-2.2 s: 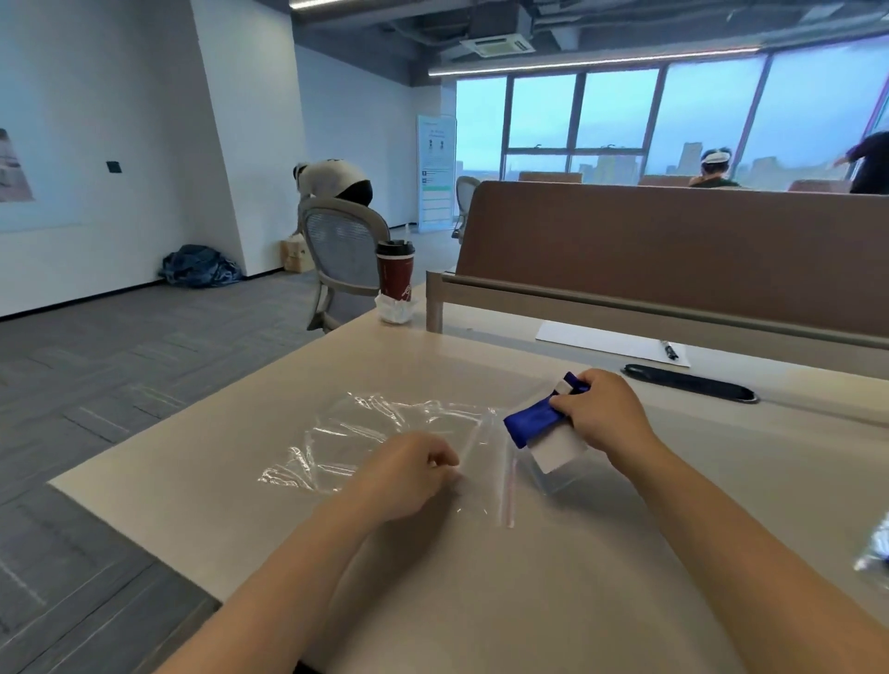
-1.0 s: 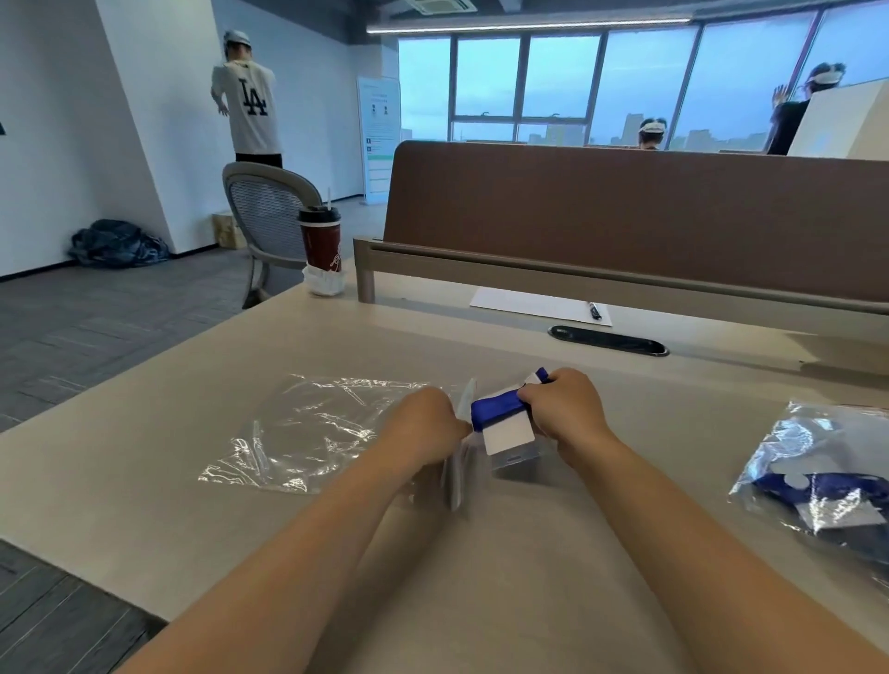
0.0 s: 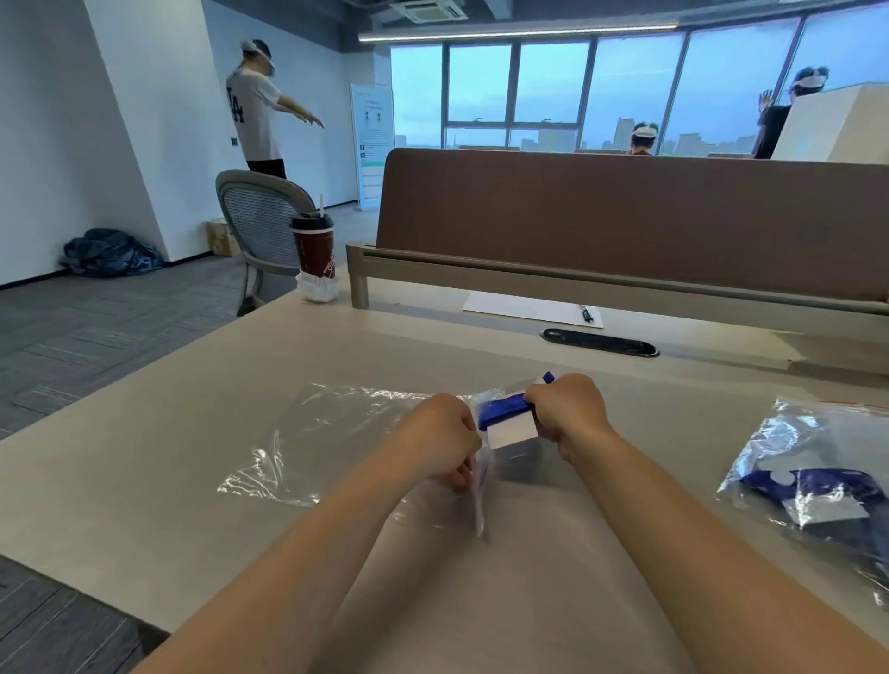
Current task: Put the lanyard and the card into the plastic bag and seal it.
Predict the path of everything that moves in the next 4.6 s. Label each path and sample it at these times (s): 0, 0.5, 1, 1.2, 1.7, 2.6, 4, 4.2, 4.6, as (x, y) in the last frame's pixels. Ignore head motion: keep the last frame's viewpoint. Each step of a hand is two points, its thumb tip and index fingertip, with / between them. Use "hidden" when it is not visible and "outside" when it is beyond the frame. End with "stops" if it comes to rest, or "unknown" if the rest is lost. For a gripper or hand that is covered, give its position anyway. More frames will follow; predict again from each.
blue lanyard with white card: (511, 421) (508, 414) (505, 415) (500, 417) (498, 418) (462, 428) (454, 448) (447, 454) (439, 445)
clear zip plastic bag: (356, 447) (370, 436) (373, 458) (368, 454) (363, 450) (370, 433) (426, 426) (439, 430) (442, 429)
left hand: (461, 436)/(475, 448) (474, 427)/(478, 439) (469, 408)/(478, 420) (466, 388)/(473, 402) (464, 414)/(476, 429) (468, 402)/(473, 413) (431, 467)/(430, 445) (417, 443)/(411, 446) (407, 391)/(414, 394)
right hand: (531, 393)/(535, 399) (534, 387)/(546, 382) (534, 391)/(541, 385) (529, 391)/(532, 384) (516, 397)/(526, 393) (478, 421)/(464, 429) (530, 409)/(526, 414) (549, 400)/(535, 424) (458, 405)/(470, 371)

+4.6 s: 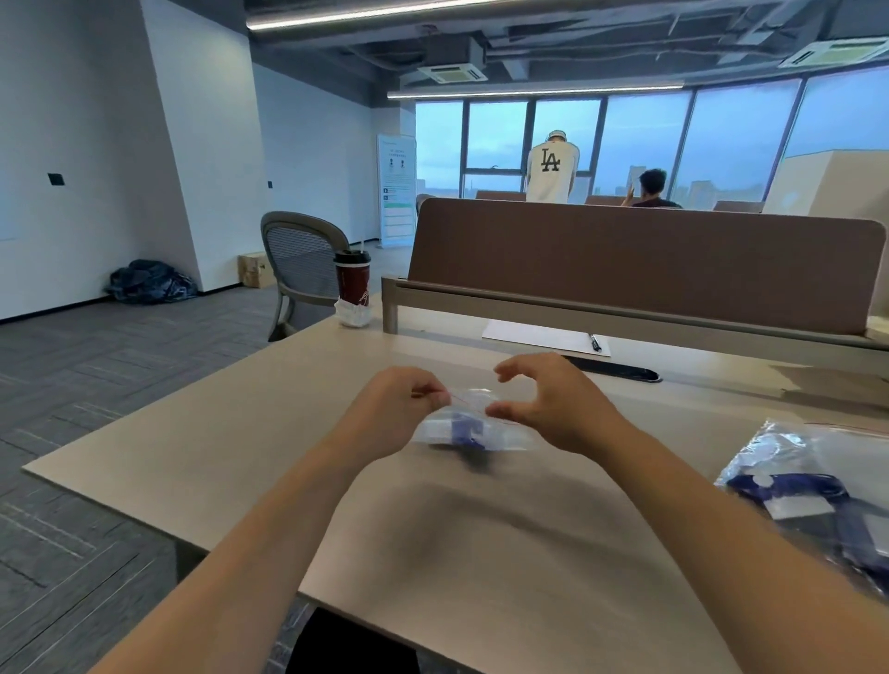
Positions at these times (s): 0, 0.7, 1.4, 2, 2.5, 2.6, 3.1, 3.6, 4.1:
blue lanyard with white card: (468, 435) (459, 440) (460, 442) (463, 445) (462, 445) (463, 444) (478, 443) (496, 434) (691, 479)
clear zip plastic bag: (471, 422) (459, 433) (462, 438) (467, 433) (473, 432) (476, 429) (479, 431) (497, 399) (698, 376)
left hand: (444, 390)/(448, 394) (423, 399)/(426, 402) (425, 395)/(430, 400) (446, 406)/(439, 373) (440, 409)/(441, 418) (440, 407)/(441, 417) (449, 403)/(451, 416) (433, 355)/(445, 373) (598, 242)/(607, 277)
right hand: (485, 400)/(494, 376) (458, 407)/(457, 405) (432, 400)/(435, 403) (470, 408)/(469, 416) (496, 411)/(497, 411) (508, 409)/(509, 412) (540, 398)/(548, 409) (601, 347)/(605, 363) (858, 221)/(864, 245)

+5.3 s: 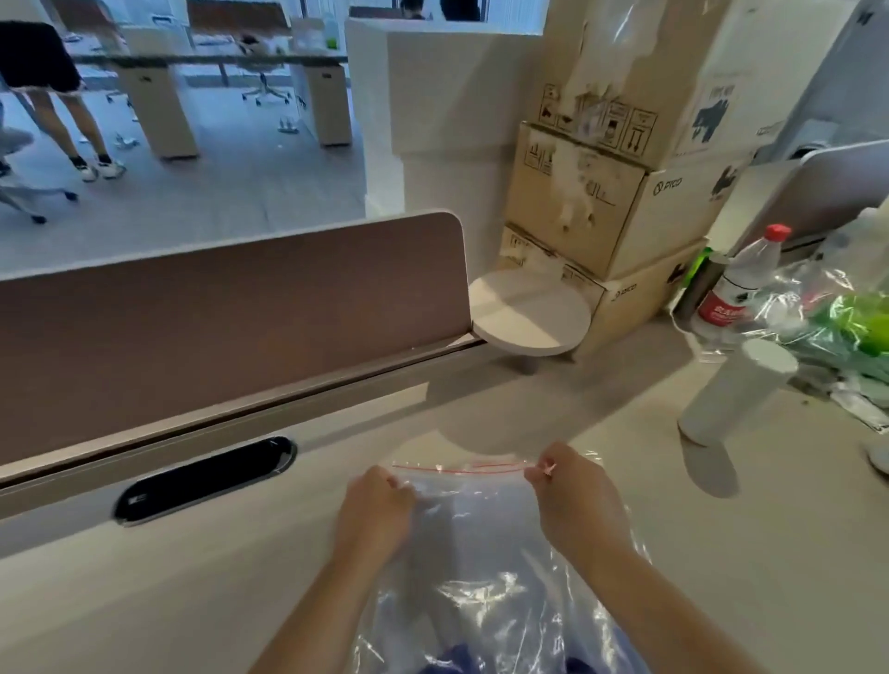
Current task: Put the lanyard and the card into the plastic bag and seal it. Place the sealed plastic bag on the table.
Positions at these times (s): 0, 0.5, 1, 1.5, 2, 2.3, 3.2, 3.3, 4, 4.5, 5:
blue lanyard with white card: (453, 661) (445, 658) (450, 659) (469, 630) (478, 606) (481, 614) outside hidden hidden hidden hidden
clear zip plastic bag: (469, 570) (473, 575) (479, 571) (530, 557) (536, 547) (545, 551) outside outside hidden hidden hidden
stack of clear zip bags with blue lanyards: (583, 611) (583, 611) (583, 611) (597, 575) (601, 565) (594, 561) hidden hidden hidden hidden hidden
left hand: (410, 497)/(401, 506) (410, 506)/(405, 520) (431, 492)/(420, 487) (470, 461)/(469, 477) (482, 465)/(485, 473) (493, 481)/(488, 492) outside outside unknown
right hand: (538, 466)/(543, 470) (560, 483)/(558, 486) (576, 482)/(570, 470) (615, 485)/(605, 484) (617, 481)/(602, 475) (620, 477)/(610, 474) (165, 198)/(138, 194) outside unknown

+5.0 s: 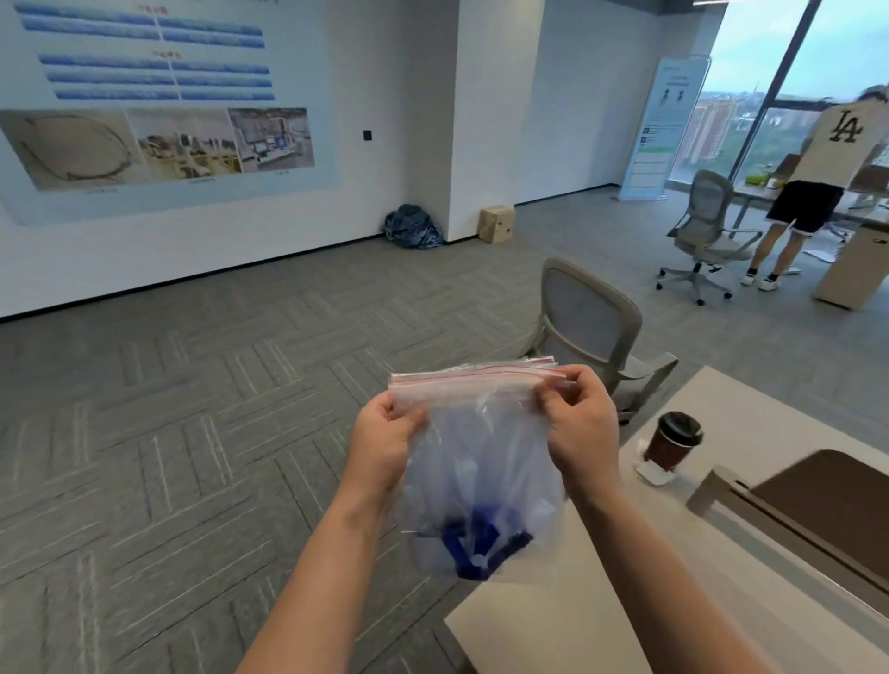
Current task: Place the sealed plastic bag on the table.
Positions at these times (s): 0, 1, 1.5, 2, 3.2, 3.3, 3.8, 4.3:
blue lanyard with white card: (476, 545) (335, 312) (349, 246) (405, 223) (521, 171) (534, 172) (595, 169) (659, 173)
clear zip plastic bag: (481, 472) (348, 281) (369, 225) (418, 207) (534, 161) (547, 163) (608, 162) (675, 166)
stack of clear zip bags with blue lanyards: (489, 475) (353, 282) (372, 226) (420, 208) (535, 162) (548, 164) (608, 163) (675, 167)
left hand: (429, 407)/(431, 395) (324, 245)/(325, 237) (355, 196)/(355, 193) (408, 182)/(409, 178) (532, 148)/(533, 146) (547, 148)/(548, 148) (611, 150)/(611, 150) (685, 157)/(688, 154)
right hand: (544, 383)/(543, 380) (389, 239)/(401, 228) (399, 202)/(400, 211) (446, 180)/(444, 181) (557, 150)/(556, 151) (571, 151)/(570, 152) (632, 150)/(630, 152) (699, 157)/(696, 159)

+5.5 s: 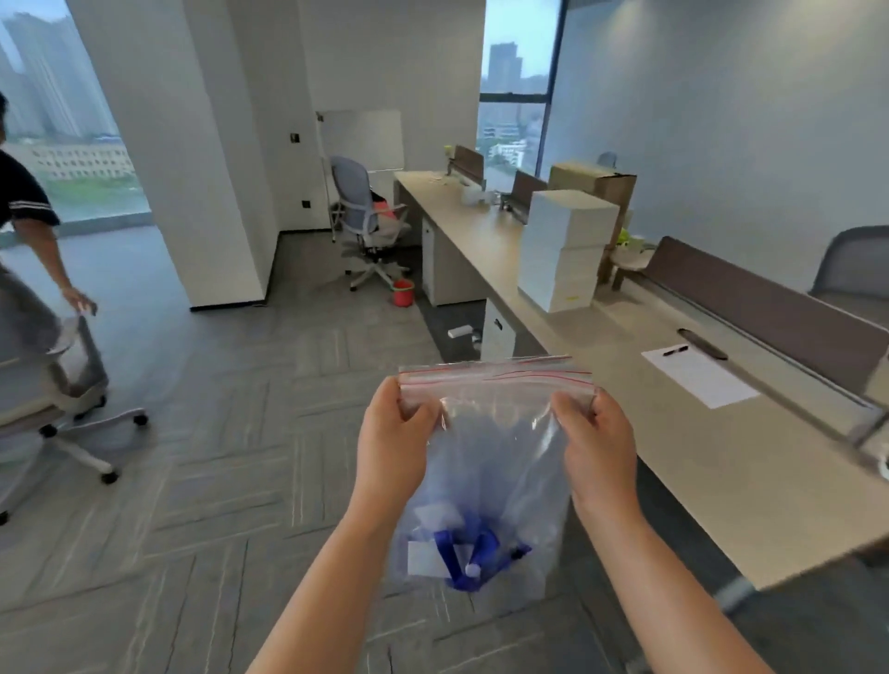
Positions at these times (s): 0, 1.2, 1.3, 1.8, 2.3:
blue lanyard with white card: (464, 554) (618, 308) (622, 305) (629, 304) (639, 350)
clear zip plastic bag: (482, 479) (636, 285) (640, 284) (651, 298) (660, 345)
stack of clear zip bags with blue lanyards: (490, 481) (640, 287) (644, 285) (653, 299) (662, 347)
left hand: (433, 403)/(440, 391) (623, 250)/(627, 244) (631, 250)/(634, 245) (646, 279)/(651, 276) (667, 325)/(670, 322)
right hand: (558, 392)/(561, 408) (688, 260)/(686, 268) (692, 261)/(689, 267) (692, 297)/(694, 294) (707, 343)/(707, 340)

